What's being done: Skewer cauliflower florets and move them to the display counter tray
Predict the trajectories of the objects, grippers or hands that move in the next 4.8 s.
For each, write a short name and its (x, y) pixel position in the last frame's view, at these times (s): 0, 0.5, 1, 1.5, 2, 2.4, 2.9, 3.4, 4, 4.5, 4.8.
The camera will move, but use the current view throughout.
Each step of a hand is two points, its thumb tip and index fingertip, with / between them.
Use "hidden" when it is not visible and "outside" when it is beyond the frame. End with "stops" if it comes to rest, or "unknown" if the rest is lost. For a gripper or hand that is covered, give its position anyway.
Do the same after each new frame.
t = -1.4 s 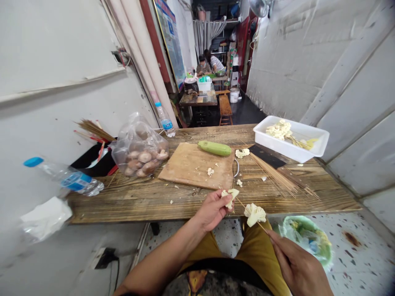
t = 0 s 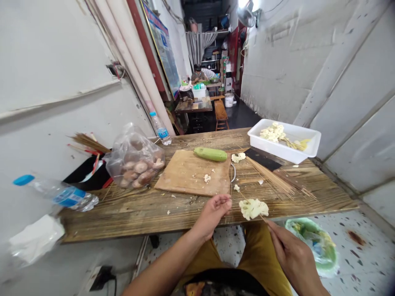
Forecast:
bamboo skewer with cauliflower: (255, 210) (273, 208) (278, 211) (252, 216) (244, 218) (241, 213) (243, 217) (242, 214) (246, 214) (240, 222) (239, 223)
long-stemmed cauliflower floret: (246, 208) (265, 206) (270, 207) (244, 214) (236, 217) (233, 212) (235, 216) (234, 213) (239, 212) (233, 221) (231, 222)
broad cauliflower floret: (235, 158) (235, 158) (241, 157) (231, 186) (216, 188) (212, 191) (216, 189) (218, 196) (216, 191) (222, 198) (226, 201)
left hand: (234, 202)/(232, 198) (239, 166)/(240, 163) (241, 158)/(241, 158) (228, 189)/(225, 189) (211, 187)/(209, 189) (210, 184)/(212, 183) (219, 193)/(216, 184) (218, 192)/(217, 191) (216, 194)/(214, 191) (218, 188)/(220, 191) (224, 185)/(227, 195)
right hand: (271, 233)/(264, 221) (288, 232)/(282, 221) (292, 235)/(286, 223) (270, 241)/(262, 229) (262, 245)/(256, 231) (256, 234)/(250, 223) (258, 238)/(253, 227) (259, 235)/(251, 223) (263, 237)/(256, 224) (259, 244)/(249, 231) (258, 246)/(249, 233)

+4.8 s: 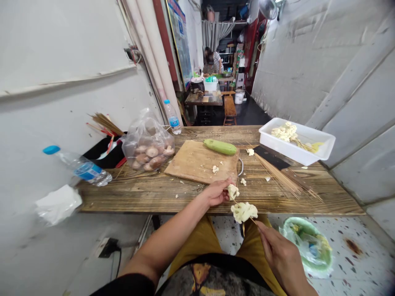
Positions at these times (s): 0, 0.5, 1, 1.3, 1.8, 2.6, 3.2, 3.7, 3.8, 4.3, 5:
long-stemmed cauliflower floret: (238, 210) (240, 210) (244, 205) (244, 205) (243, 205) (244, 207) (246, 208) (244, 206) (242, 205) stops
broad cauliflower floret: (233, 192) (233, 189) (239, 184) (236, 183) (235, 183) (236, 184) (238, 186) (238, 187) (237, 186) (234, 185) (233, 183)
left hand: (233, 177)/(234, 186) (233, 176)/(238, 183) (235, 188)/(233, 185) (232, 188)/(231, 186) (232, 187)/(229, 187) (234, 188)/(230, 189) (237, 191)/(233, 191) (237, 192)/(233, 191) (236, 191)/(231, 191) (234, 189)/(229, 190) (232, 189)/(229, 190)
right hand: (262, 234)/(254, 222) (264, 234)/(256, 223) (265, 228)/(259, 217) (264, 226)/(258, 217) (265, 227)/(258, 218) (266, 229)/(258, 219) (270, 231)/(260, 221) (266, 225)/(256, 218) stops

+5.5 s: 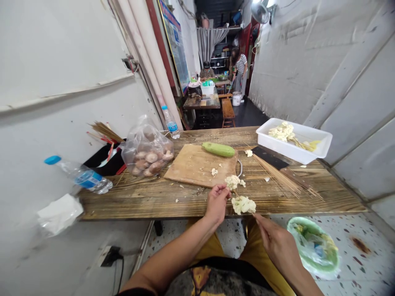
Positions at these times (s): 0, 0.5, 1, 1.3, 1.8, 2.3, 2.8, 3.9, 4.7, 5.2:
bamboo skewer with cauliflower: (244, 206) (247, 202) (243, 196) (240, 196) (243, 196) (247, 191) (257, 183) (281, 192) (261, 195) (258, 199)
long-stemmed cauliflower floret: (238, 204) (240, 201) (236, 194) (234, 193) (237, 193) hidden hidden hidden hidden hidden
broad cauliflower floret: (232, 182) (235, 180) (232, 174) (230, 174) (236, 173) (242, 176) (257, 172) (283, 183) (260, 183) (258, 187)
tapered cauliflower floret: (249, 153) (249, 153) (249, 153) (249, 153) (249, 153) (249, 153) (249, 153) (253, 151) (238, 174) (238, 177)
left hand: (230, 187)/(226, 187) (233, 186)/(229, 186) (228, 181)/(227, 180) (229, 178)/(227, 183) (236, 178)/(231, 181) (240, 180)/(236, 182) (232, 180)/(230, 182) (251, 154)/(255, 153) (240, 175)/(241, 173) (241, 178)/(237, 170)
right hand: (261, 223)/(252, 213) (263, 221)/(255, 211) (257, 215)/(250, 205) (255, 216)/(246, 205) (258, 216)/(248, 205) (259, 211)/(249, 199) (269, 200)/(263, 194) (293, 213)/(288, 207) (272, 218)/(270, 209) (271, 223)/(268, 214)

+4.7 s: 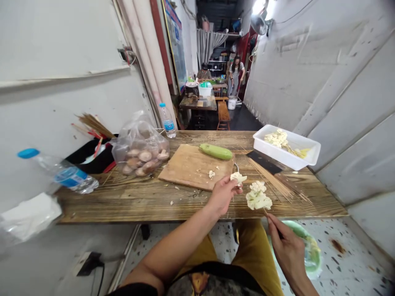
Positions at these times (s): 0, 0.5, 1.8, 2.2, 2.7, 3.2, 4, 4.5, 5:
bamboo skewer with cauliflower: (259, 199) (256, 203) (255, 205) (254, 204) (252, 226) (253, 224) (253, 206) (253, 208) hidden
broad cauliflower floret: (258, 187) (256, 191) (253, 193) (252, 192) (250, 213) (250, 212) (252, 195) (252, 197) hidden
tapered cauliflower floret: (238, 178) (237, 180) (239, 185) (239, 187) (240, 207) (241, 210) (246, 192) (246, 194) hidden
left hand: (240, 179)/(240, 177) (241, 182)/(236, 174) (242, 187)/(237, 182) (242, 189)/(238, 185) (240, 205)/(238, 201) (246, 211)/(243, 207) (257, 201)/(251, 197) (261, 208)/(255, 201) (232, 188)/(229, 185)
right hand: (269, 222)/(266, 213) (268, 227)/(265, 218) (268, 228)/(262, 219) (268, 226)/(262, 218) (263, 254)/(257, 243) (265, 251)/(258, 241) (257, 225)/(250, 221) (255, 227)/(248, 221) unknown

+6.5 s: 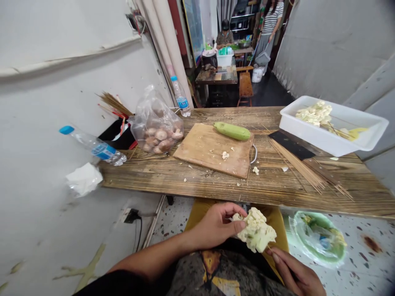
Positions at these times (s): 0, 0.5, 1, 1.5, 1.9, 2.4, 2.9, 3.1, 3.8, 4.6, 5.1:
bamboo skewer with cauliflower: (257, 233) (256, 242) (256, 221) (272, 203) (266, 203) (269, 202) (269, 201) (269, 201) (267, 203) stops
tapered cauliflower floret: (239, 220) (236, 238) (240, 212) (257, 193) (251, 196) (253, 194) (253, 193) (253, 193) (252, 195) stops
small cauliflower floret: (225, 155) (225, 155) (225, 155) (226, 155) (248, 178) (253, 177) (254, 180) (252, 179) (249, 181) stops
left hand: (248, 224)/(247, 220) (247, 240)/(242, 233) (247, 212)/(247, 198) (226, 158)/(231, 155) (251, 176)/(249, 176) (259, 183)/(254, 183) (258, 183)/(253, 177) (256, 179)/(253, 172) (248, 179)/(250, 179) (251, 182)/(247, 178) (251, 187)/(249, 182)
right hand: (272, 261)/(265, 250) (270, 269)/(261, 256) (269, 244)/(262, 235) (283, 226)/(278, 218) (280, 226)/(274, 218) (280, 226)/(275, 217) (281, 225)/(275, 216) (281, 224)/(275, 215) (279, 226)/(273, 217) stops

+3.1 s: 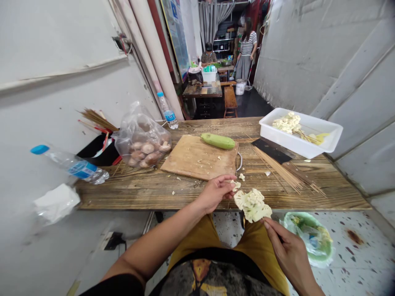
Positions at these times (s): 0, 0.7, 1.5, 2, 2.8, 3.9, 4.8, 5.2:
left hand: (239, 185)/(238, 179) (233, 186)/(236, 185) (234, 188)/(233, 185) (236, 194)/(234, 189) (236, 192)/(235, 186) (235, 184)/(231, 183) (233, 186)/(232, 185) (235, 185)/(235, 185)
right hand: (265, 226)/(261, 218) (264, 228)/(259, 220) (263, 229)/(257, 221) (263, 227)/(257, 220) (265, 232)/(259, 224) (261, 223)/(255, 216) stops

